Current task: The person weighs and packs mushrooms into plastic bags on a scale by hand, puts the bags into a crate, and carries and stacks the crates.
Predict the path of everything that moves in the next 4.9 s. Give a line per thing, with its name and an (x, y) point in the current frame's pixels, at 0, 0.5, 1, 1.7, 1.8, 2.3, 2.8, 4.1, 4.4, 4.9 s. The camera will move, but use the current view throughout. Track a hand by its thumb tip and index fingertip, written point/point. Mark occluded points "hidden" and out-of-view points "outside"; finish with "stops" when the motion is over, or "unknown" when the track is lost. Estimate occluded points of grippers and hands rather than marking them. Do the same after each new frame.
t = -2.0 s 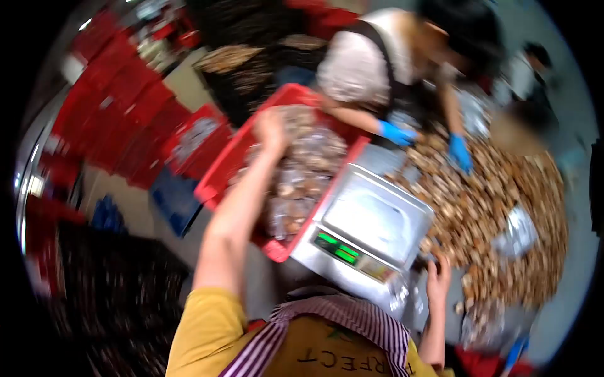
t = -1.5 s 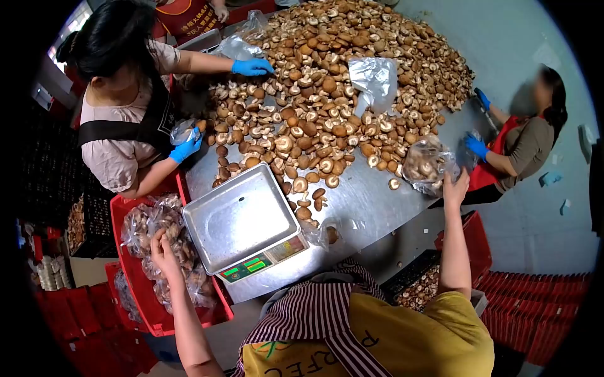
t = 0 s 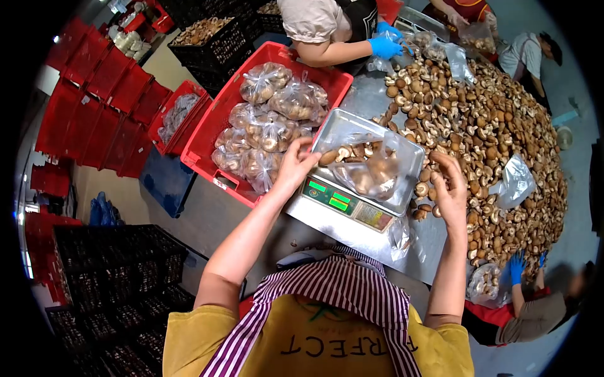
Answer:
clear bag of mushrooms: (366, 170) (353, 173) (362, 170) (378, 164) (374, 165) (366, 165) (361, 167) (375, 169) (369, 166) (372, 170)
brown mushroom: hidden hidden hidden hidden (382, 169) (420, 146) hidden hidden hidden hidden
left hand: (319, 155)/(312, 141) (325, 170)/(315, 142) (332, 141)/(333, 144) (358, 131)/(360, 140) (363, 139)/(362, 147) (346, 144)/(349, 143) (344, 148)/(340, 142) (354, 143)/(362, 145) (401, 182)/(404, 183) (360, 142)/(355, 144)
right hand: (436, 175)/(435, 159) (393, 151)/(396, 124) (410, 145)/(407, 137) (427, 178)/(421, 167) (390, 170)/(385, 158) (422, 151)/(424, 134) (408, 165)/(419, 156) (410, 164)/(404, 158) (400, 162)/(387, 156) (378, 202)/(380, 200)

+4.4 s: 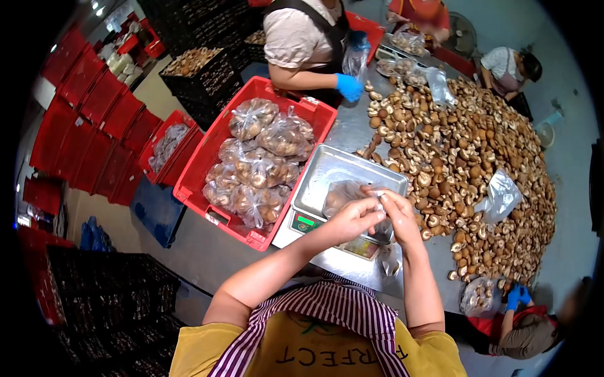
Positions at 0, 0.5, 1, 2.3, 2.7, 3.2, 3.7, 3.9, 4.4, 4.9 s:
clear bag of mushrooms: (353, 203) (356, 203) (358, 208) (208, 148) (234, 156) stops
left hand: (383, 216)/(386, 217) (344, 177)/(340, 179) (352, 181)/(357, 183) (188, 148)/(189, 146) (219, 160)/(214, 152) (266, 198)/(260, 182) (277, 204)/(276, 194) (297, 229)/(299, 222) (266, 281)/(267, 276) (200, 305)/(201, 301)
right hand: (382, 197)/(369, 192) (364, 235)/(365, 232) (376, 204)/(372, 207) (267, 167)/(268, 164) (271, 165)/(273, 164) (356, 216)/(351, 210) (472, 279)/(470, 278) (446, 273)/(443, 272) (410, 213)/(406, 210) (243, 231)/(239, 229)

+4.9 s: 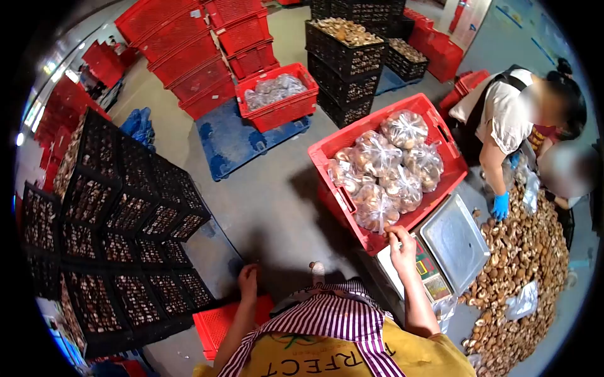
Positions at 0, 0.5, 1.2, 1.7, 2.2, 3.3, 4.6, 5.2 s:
red crate of bagged mushrooms: (388, 172) (388, 172) (388, 172) (388, 172) (389, 156) (394, 159) (373, 147) (284, 103)
left hand: (256, 269)/(259, 266) (271, 238)/(272, 235) (243, 206)/(246, 203) (220, 186)/(223, 186) (252, 143)/(257, 142) (416, 96)/(424, 92) (396, 102)/(393, 104) (238, 75)/(235, 80)
right hand: (392, 235)/(389, 231) (391, 218)/(387, 216) (346, 190)/(343, 189) (345, 189)/(350, 185) (343, 193)/(348, 188) (351, 219)/(350, 217) (380, 178)/(377, 178) (353, 112)/(353, 113)

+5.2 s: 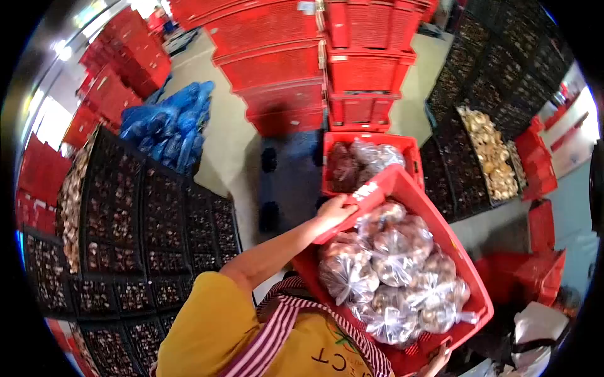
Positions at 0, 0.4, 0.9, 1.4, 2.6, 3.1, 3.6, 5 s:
red crate of bagged mushrooms: (394, 273) (294, 245) (256, 233) (265, 197) (280, 170) (280, 170) (280, 170) (275, 168)
red crate of bagged mushrooms: (372, 163) (372, 163) (372, 163) (372, 163) (368, 169) (373, 188) (374, 188) (341, 153)
left hand: (357, 207)/(347, 203) (215, 236)/(216, 238) (195, 256)/(196, 258) (217, 226)/(217, 228) (274, 222)/(275, 219) (316, 203)/(316, 206) (340, 194)/(339, 194) (240, 208)/(241, 208)
right hand: (445, 336)/(445, 336) (379, 235)/(381, 237) (318, 189)/(320, 189) (307, 161)/(310, 163) (386, 194)/(386, 201) (375, 226)/(377, 227) (355, 225)/(355, 222) (314, 200)/(316, 202)

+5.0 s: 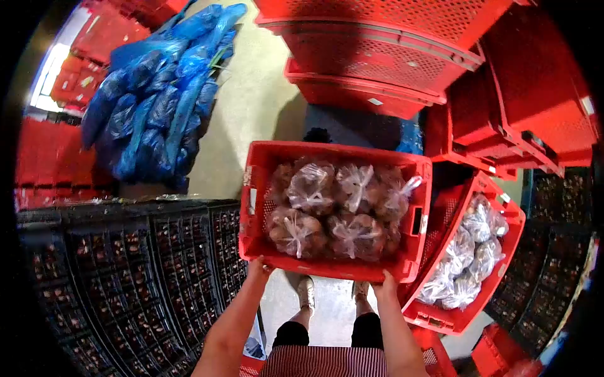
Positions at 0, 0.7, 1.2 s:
red crate of bagged mushrooms: (335, 211) (348, 162) (355, 156)
left hand: (261, 255)/(263, 252) (278, 204)/(277, 199) (281, 198)/(281, 193)
right hand: (383, 267)/(383, 264) (403, 224)/(401, 221) (406, 216)/(404, 214)

